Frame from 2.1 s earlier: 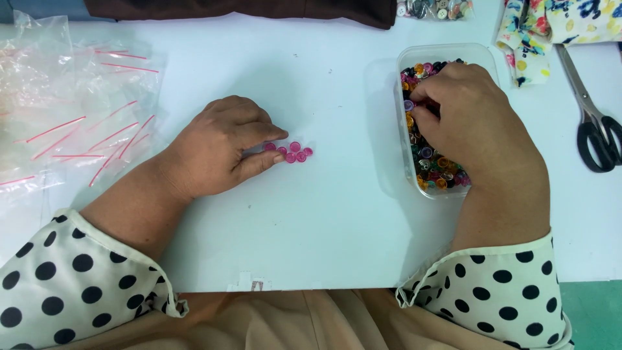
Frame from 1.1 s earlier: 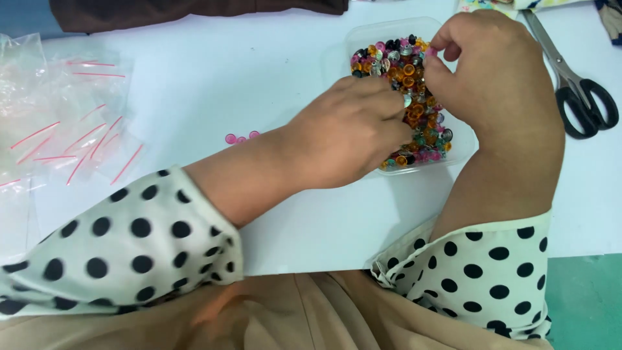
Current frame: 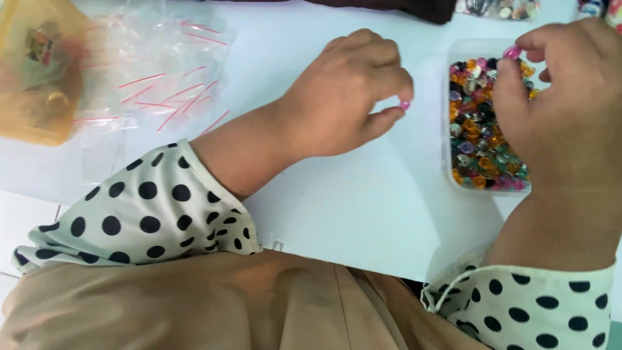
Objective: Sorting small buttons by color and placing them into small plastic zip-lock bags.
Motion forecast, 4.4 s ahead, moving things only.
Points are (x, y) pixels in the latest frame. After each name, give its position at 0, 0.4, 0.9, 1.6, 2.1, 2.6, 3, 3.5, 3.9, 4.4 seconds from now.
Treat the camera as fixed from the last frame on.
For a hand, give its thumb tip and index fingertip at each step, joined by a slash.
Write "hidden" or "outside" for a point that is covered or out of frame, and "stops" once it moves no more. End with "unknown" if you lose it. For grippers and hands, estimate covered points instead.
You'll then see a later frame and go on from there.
pink button: (512, 52) (339, 129) (347, 125) (350, 131) stops
pink button: (404, 105) (309, 96) (316, 119) (321, 126) hidden hidden hidden hidden hidden hidden
left hand: (399, 108)/(403, 99) (308, 99)/(310, 97) (308, 117)/(318, 112) (320, 150)/(323, 124) (318, 149)/(322, 123) (330, 137)/(330, 117) (458, 172)/(459, 172) (505, 158)/(512, 172) (500, 156)/(499, 174) (512, 182)/(502, 187)
right hand: (512, 56)/(529, 54) (339, 126)/(334, 121) (356, 125)/(339, 109) (336, 142)/(333, 110) (336, 142)/(331, 112) (404, 137)/(406, 111) (566, 168)/(552, 150) (559, 151)/(539, 136) (545, 158)/(542, 129) (539, 168)/(540, 130)

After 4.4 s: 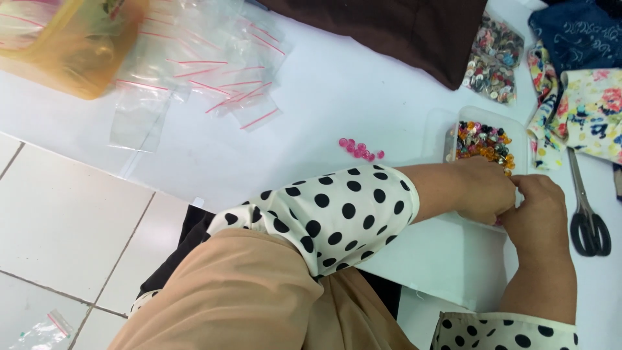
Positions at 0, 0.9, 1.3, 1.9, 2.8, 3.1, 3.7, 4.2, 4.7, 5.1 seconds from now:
pink button: hidden (393, 116) (378, 128) (377, 139) (377, 139) (377, 139) (377, 139) hidden hidden hidden
left hand: (493, 218)/(484, 221) (357, 130)/(359, 127) (348, 127)/(352, 127) (338, 137)/(362, 133) (345, 166)/(356, 142) (342, 165)/(352, 145) (332, 155)/(352, 140) (328, 151)/(348, 139) (332, 147)/(347, 147) (330, 152)/(347, 144)
right hand: (502, 213)/(507, 185) (398, 125)/(398, 116) (385, 140)/(379, 130) (393, 145)/(379, 131) (394, 150)/(378, 125) (392, 154)/(375, 127) (394, 149)/(379, 126) (368, 154)/(365, 138) (370, 151)/(361, 139) (375, 148)/(365, 135)

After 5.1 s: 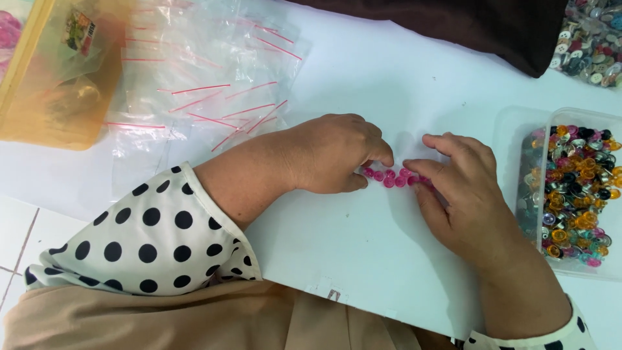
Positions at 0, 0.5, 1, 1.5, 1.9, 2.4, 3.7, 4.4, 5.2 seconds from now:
small clear zip-lock bag: (137, 158) (137, 158) (137, 158) (137, 158) (137, 158) (137, 158) (137, 158) (156, 201) (457, 109)
bunch of pink buttons: (393, 178) (401, 179) (408, 181) stops
left hand: (363, 182)/(384, 170) (376, 201)/(397, 166) (379, 203)/(402, 166) (377, 203)/(408, 171) (378, 203)/(411, 165) (384, 205)/(428, 170) (318, 334)/(328, 315) (118, 257)/(128, 253) (433, 71)/(441, 61)
right hand: (423, 181)/(410, 166) (433, 184)/(411, 154) (444, 179)/(424, 148) (450, 176)/(431, 147) (451, 174)/(431, 145) (470, 175)/(451, 149) (347, 318)/(363, 284) (327, 308)/(332, 297) (480, 136)/(477, 131)

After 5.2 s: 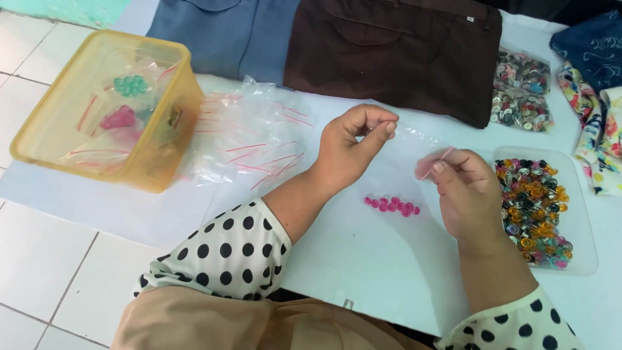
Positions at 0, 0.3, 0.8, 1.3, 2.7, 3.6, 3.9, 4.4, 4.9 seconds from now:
small clear zip-lock bag: (419, 149) (401, 163) (411, 177) (407, 176) (381, 149) (388, 174) (395, 184) (392, 152) (396, 157)
left hand: (392, 125)/(395, 119) (407, 178)/(409, 120) (422, 183)/(428, 147) (419, 194)/(418, 143) (398, 171)/(392, 124) (401, 197)/(405, 152) (406, 208)/(414, 162) (397, 170)/(399, 131) (400, 179)/(404, 136)
right hand: (432, 163)/(431, 160) (408, 166)/(410, 165) (416, 176)/(419, 167) (439, 171)/(427, 171) (425, 184)/(416, 179) (421, 191)/(419, 183) (422, 181)/(426, 173) (397, 209)/(399, 188) (408, 203)/(407, 196)

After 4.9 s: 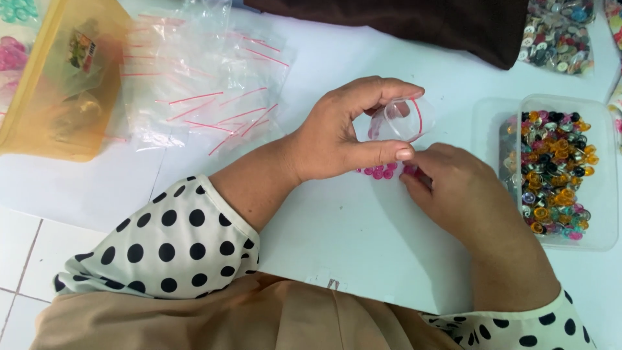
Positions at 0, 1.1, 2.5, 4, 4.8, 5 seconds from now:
small clear zip-lock bag: (400, 121) (393, 116) (398, 150) (402, 154) (384, 98) (380, 104)
bunch of pink buttons: (380, 171) (380, 171) (441, 154) (448, 158) (368, 129) (349, 122)
left hand: (407, 156)/(416, 95) (407, 145)/(412, 90) (408, 185)/(422, 128) (409, 189)/(429, 132) (399, 126)/(403, 73) (399, 135)/(398, 77)
right hand: (409, 177)/(408, 168) (392, 184)/(387, 166) (446, 158)/(449, 161) (452, 160)/(450, 167) (386, 182)/(358, 179) (392, 173)/(380, 170)

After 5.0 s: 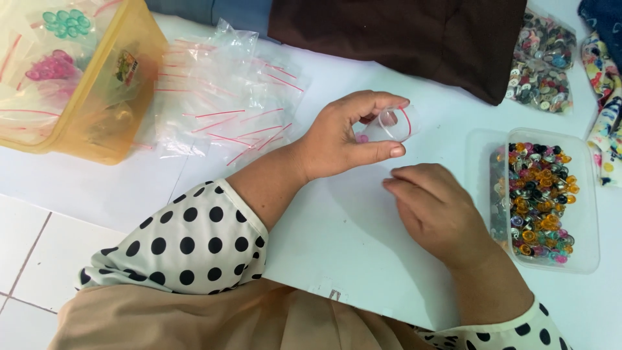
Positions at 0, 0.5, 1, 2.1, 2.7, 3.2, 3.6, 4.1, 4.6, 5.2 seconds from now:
small clear zip-lock bag: (387, 125) (403, 181) (413, 159) (450, 147) (451, 162) (449, 166) (456, 153) (446, 155) (434, 161) (420, 171)
bunch of pink buttons: (362, 138) (379, 178) (390, 169) (420, 165) (419, 171) (417, 176) (426, 173) (413, 180) (411, 184) (406, 186)
left hand: (403, 152)/(403, 103) (412, 212)/(428, 164) (424, 186)/(420, 135) (422, 181)/(425, 152) (409, 176)/(424, 155) (403, 180)/(425, 160) (412, 164)/(419, 164) (413, 160)/(416, 165) (414, 167)/(418, 153) (406, 159)/(416, 161)
right hand: (395, 186)/(385, 183) (441, 184)/(439, 179) (408, 181)/(413, 160) (434, 172)/(454, 141) (444, 172)/(468, 151) (444, 177)/(466, 150) (431, 175)/(454, 143) (431, 174)/(439, 153) stops

